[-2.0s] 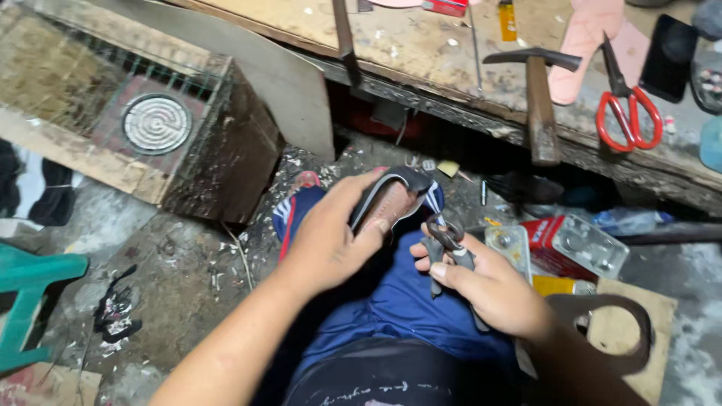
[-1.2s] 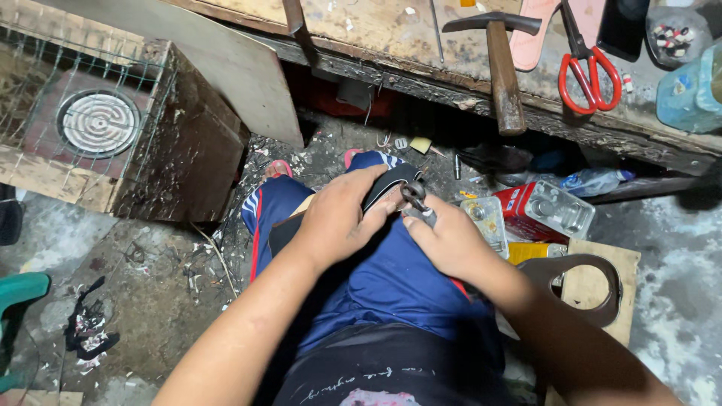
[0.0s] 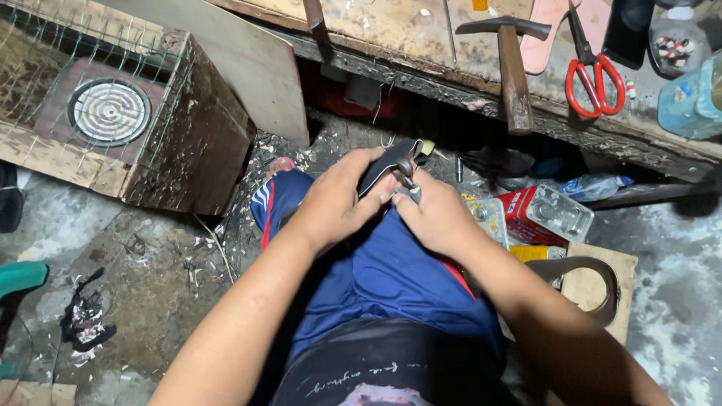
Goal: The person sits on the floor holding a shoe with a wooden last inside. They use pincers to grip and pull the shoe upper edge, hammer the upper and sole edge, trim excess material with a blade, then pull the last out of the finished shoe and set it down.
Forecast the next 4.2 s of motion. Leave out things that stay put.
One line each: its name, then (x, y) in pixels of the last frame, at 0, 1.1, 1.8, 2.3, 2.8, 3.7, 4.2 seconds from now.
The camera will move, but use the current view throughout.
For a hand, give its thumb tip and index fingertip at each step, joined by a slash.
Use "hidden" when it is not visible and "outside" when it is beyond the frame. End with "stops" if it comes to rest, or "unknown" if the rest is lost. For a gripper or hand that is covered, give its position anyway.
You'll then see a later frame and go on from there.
black shoe on a wooden last: (372, 183) (362, 169) (376, 167) (378, 180) (370, 170) (345, 169) (335, 159)
metal pincers: (408, 188) (387, 169) (402, 184) (402, 199) (424, 250) hidden hidden
left hand: (391, 184)/(384, 149) (372, 168)/(377, 135) (383, 182)/(388, 137) (391, 181)/(391, 150) (390, 176)/(386, 141) (334, 190)/(340, 171) (310, 153)/(331, 147)
right hand: (396, 198)/(404, 187) (386, 187)/(395, 174) (404, 202)/(409, 185) (410, 221)/(416, 206) (421, 280)/(423, 234) (396, 252)/(390, 221) (400, 230)/(387, 191)

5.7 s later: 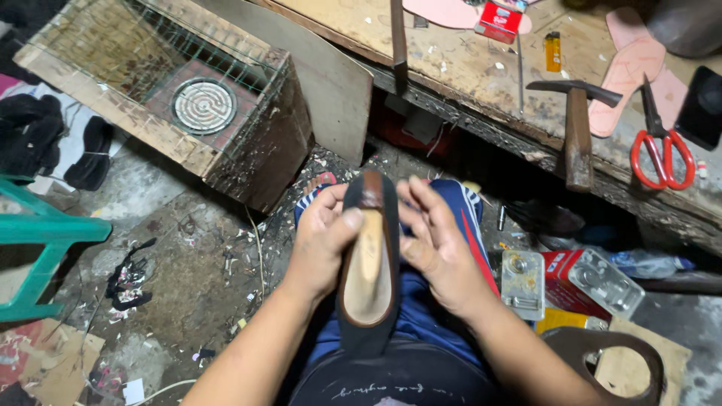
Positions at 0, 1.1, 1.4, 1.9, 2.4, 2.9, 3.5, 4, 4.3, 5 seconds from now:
black shoe on a wooden last: (369, 265) (337, 225) (356, 253) (368, 253) (370, 242) (374, 246) (383, 256) (343, 231) (331, 224) (346, 255)
left hand: (358, 214)/(365, 191) (279, 156)/(315, 153) (318, 183)/(340, 176) (386, 268)/(376, 185) (338, 189)/(371, 149) (382, 200)/(380, 175) (399, 245)/(388, 176) (272, 169)/(314, 142) (262, 170)/(310, 134) (348, 203)/(314, 176)
right hand: (401, 246)/(406, 184) (365, 305)/(369, 262) (380, 248)/(386, 207) (411, 242)/(400, 213) (403, 226)/(386, 218) (395, 243)/(406, 234) (411, 228)/(419, 207) (401, 235)/(381, 228) (395, 272)/(386, 254) (367, 302)/(375, 296)

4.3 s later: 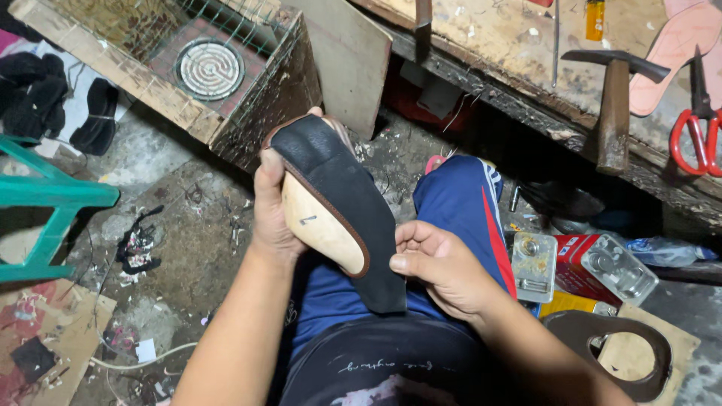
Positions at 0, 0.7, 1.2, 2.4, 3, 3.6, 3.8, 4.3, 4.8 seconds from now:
black shoe on a wooden last: (335, 210) (349, 240) (352, 236) (361, 236) (398, 240) (410, 240) (399, 239) (407, 232) (399, 229)
left hand: (267, 154)/(316, 116) (353, 187)/(319, 158) (337, 185)/(327, 161) (351, 222)/(354, 152) (416, 289)/(416, 176) (428, 286)/(428, 193) (418, 252)/(412, 171) (431, 269)/(419, 174) (418, 241)/(416, 162)
right hand: (396, 259)/(389, 241) (367, 287)/(376, 281) (392, 276)/(396, 250) (396, 219)/(393, 183) (428, 248)/(419, 218) (443, 261)/(444, 242) (440, 244)/(438, 225) (438, 247)/(436, 224) (426, 235)/(433, 214)

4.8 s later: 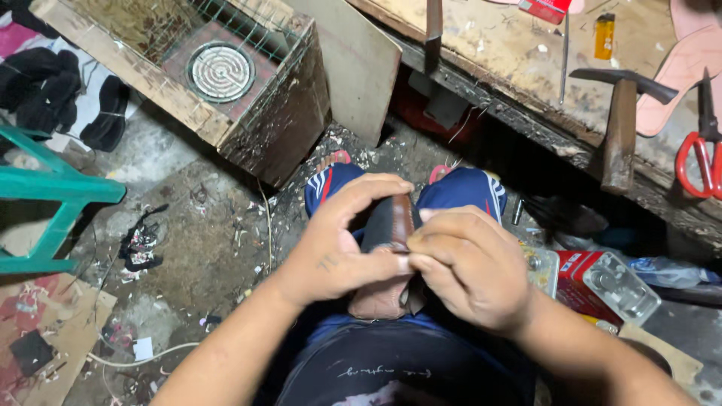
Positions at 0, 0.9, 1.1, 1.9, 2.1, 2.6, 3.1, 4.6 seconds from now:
black shoe on a wooden last: (387, 254) (394, 249) (399, 254) (383, 251) (402, 227) (410, 266) (406, 248) (384, 263)
left hand: (406, 267)/(408, 188) (389, 228)/(391, 197) (392, 251)/(397, 209) (362, 225)/(362, 216) (383, 231)/(369, 216) (415, 276)/(384, 228) (411, 252)/(417, 174) (427, 293)/(408, 264)
right hand: (413, 261)/(420, 242) (429, 235)/(431, 200) (426, 257)/(426, 210) (405, 257)/(412, 195) (437, 229)/(439, 181) (450, 240)/(433, 228) (441, 189)/(436, 188) (443, 324)/(462, 337)

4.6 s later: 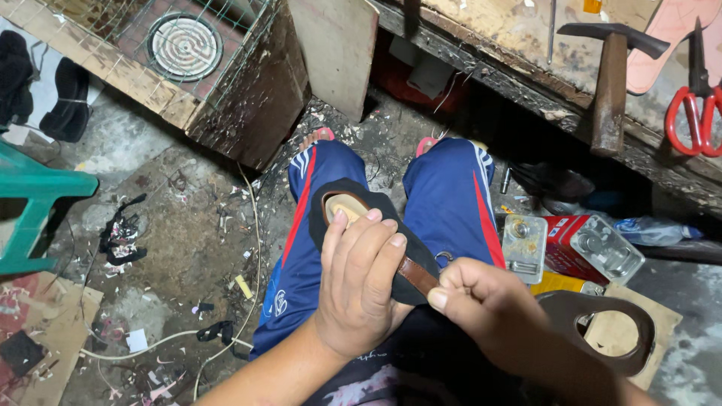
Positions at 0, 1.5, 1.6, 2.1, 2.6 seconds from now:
black shoe on a wooden last: (372, 239) (390, 182) (386, 177) (308, 174) (285, 185)
left hand: (418, 267)/(396, 238) (384, 253)/(355, 209) (395, 257)/(352, 197) (297, 187)/(317, 162) (274, 227)/(282, 184)
right hand: (436, 297)/(455, 308) (418, 166)/(437, 118) (409, 171)/(432, 115) (364, 239)/(358, 178) (331, 265)/(335, 181)

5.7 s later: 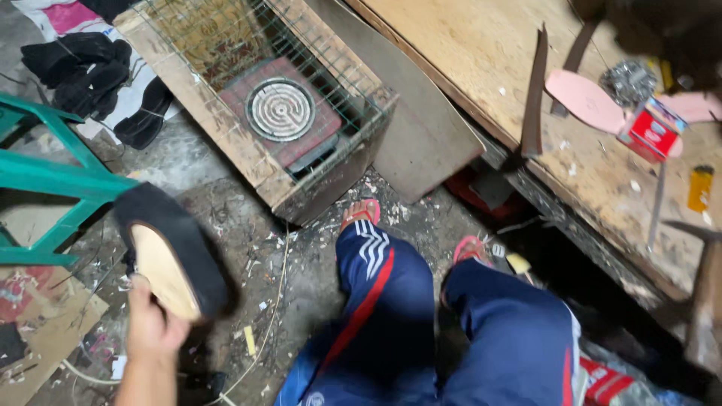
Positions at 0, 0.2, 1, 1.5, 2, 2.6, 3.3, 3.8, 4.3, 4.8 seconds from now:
black shoe on a wooden last: (171, 250) (268, 299) outside outside outside outside outside outside outside outside
left hand: (143, 266)/(172, 248) (256, 344)/(245, 285) outside/(478, 401) outside/(402, 366) outside outside outside outside outside/(423, 386) outside/(417, 375)

